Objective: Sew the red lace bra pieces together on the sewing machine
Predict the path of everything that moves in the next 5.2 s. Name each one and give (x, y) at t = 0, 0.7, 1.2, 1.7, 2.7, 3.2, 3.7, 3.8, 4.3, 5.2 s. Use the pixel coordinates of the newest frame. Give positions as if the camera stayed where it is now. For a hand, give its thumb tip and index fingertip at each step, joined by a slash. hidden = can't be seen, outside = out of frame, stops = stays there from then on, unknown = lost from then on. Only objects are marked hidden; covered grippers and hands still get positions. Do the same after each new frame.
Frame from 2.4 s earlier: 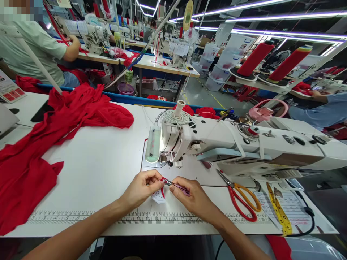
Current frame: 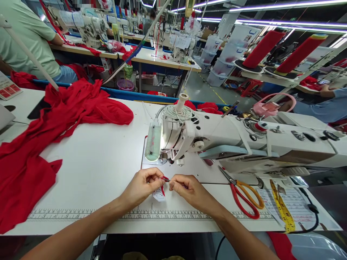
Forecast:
white lace piece with red crossed straps: (160, 191) (162, 190) (163, 191) (163, 192) (163, 189) (164, 190) (151, 173) (152, 172) stops
pink thread snips: (175, 183) (174, 175) (175, 174) (177, 175) (175, 174) (175, 174) (173, 170) (175, 169) (192, 173) (192, 173)
left hand: (169, 181)/(164, 182) (169, 177)/(162, 182) (163, 178)/(164, 180) (163, 177)/(165, 183) (169, 177)/(163, 178) (167, 186)/(161, 182) (150, 167)/(151, 165) (150, 165)/(152, 164) (141, 179)/(155, 178) (143, 180)/(152, 180)
right hand: (171, 181)/(173, 192) (167, 177)/(171, 183) (167, 176)/(172, 183) (168, 177)/(175, 183) (167, 175)/(171, 182) (166, 177)/(169, 182) (171, 173)/(173, 171) (175, 172)/(176, 167) (159, 175)/(157, 180) (166, 175)/(159, 176)

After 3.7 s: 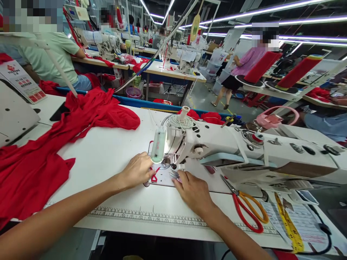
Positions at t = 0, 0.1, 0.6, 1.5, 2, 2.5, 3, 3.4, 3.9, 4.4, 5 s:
white lace piece with red crossed straps: (155, 176) (155, 175) (157, 175) (157, 175) (157, 174) (155, 176) (154, 174) (158, 166) (160, 165) (162, 164) (163, 163)
pink thread snips: (176, 176) (177, 174) (193, 179) stops
left hand: (154, 170)/(155, 169) (154, 168)/(156, 167) (144, 181)/(158, 182) (146, 182)/(155, 183) (146, 183)/(156, 182) (143, 187)/(155, 184) (144, 184)/(155, 182) (148, 177)/(156, 175) (147, 175)/(155, 175) (152, 173)/(160, 171) (153, 171)/(161, 169)
right hand: (174, 178)/(176, 176) (177, 177)/(178, 173) (162, 178)/(160, 183) (168, 179)/(162, 179) (167, 183)/(160, 181) (169, 182)/(158, 180) (167, 180)/(156, 178) (172, 177)/(158, 169) (173, 177)/(162, 167) (174, 177)/(165, 168) (197, 170)/(195, 172)

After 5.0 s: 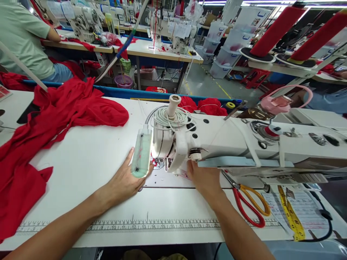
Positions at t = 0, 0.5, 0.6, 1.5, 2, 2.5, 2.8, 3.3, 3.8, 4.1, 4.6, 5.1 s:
right hand: (194, 167)/(192, 168) (209, 169)/(204, 175) (204, 172)/(198, 170) (174, 179)/(164, 169) (174, 178)/(165, 168) (174, 178)/(165, 167) (176, 179)/(164, 167) stops

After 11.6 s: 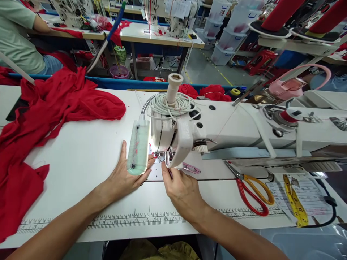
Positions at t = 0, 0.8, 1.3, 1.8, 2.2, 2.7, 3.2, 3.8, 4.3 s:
white lace piece with red crossed straps: (156, 156) hidden hidden (139, 168) (137, 194) (163, 218) (167, 222) (160, 216) (159, 220)
pink thread snips: (190, 168) (190, 168) (190, 168) (177, 168) (182, 183) (181, 196) (181, 201) (177, 206) (173, 201)
awl with dark maroon handle: (170, 172) (181, 179) (207, 165) (204, 178) stops
left hand: (149, 168)/(156, 164) (148, 167)/(155, 156) (143, 172)/(146, 168) (137, 157)/(143, 158) (134, 183)/(132, 192) (161, 207)/(157, 204) (162, 204)/(160, 213) (160, 198)/(156, 207) (163, 207)/(155, 213)
right hand: (172, 173)/(164, 162) (186, 181)/(172, 170) (210, 169)/(208, 162) (188, 172)/(183, 164) (186, 184)/(178, 185) (165, 197)/(168, 200) (165, 203)/(169, 206) (160, 210)/(169, 213) (158, 205)/(164, 207)

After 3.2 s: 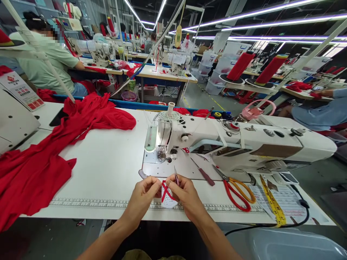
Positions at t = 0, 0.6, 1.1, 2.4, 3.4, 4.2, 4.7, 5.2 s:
white lace piece with red crossed straps: (167, 195) (162, 192) (161, 196) (163, 193) (152, 172) stops
pink thread snips: (177, 178) (174, 185) (171, 182) (170, 182) (202, 165) stops
left hand: (164, 179)/(162, 191) (162, 176)/(159, 187) (164, 184)/(158, 192) (164, 187)/(157, 193) (151, 167)/(153, 169) (150, 173)/(156, 165) stops
right hand: (166, 180)/(168, 187) (162, 188)/(168, 194) (161, 185)/(165, 190) (168, 180)/(173, 191) (168, 170)/(162, 170) (161, 170)/(155, 167) (160, 171)/(156, 171) (168, 173)/(157, 176)

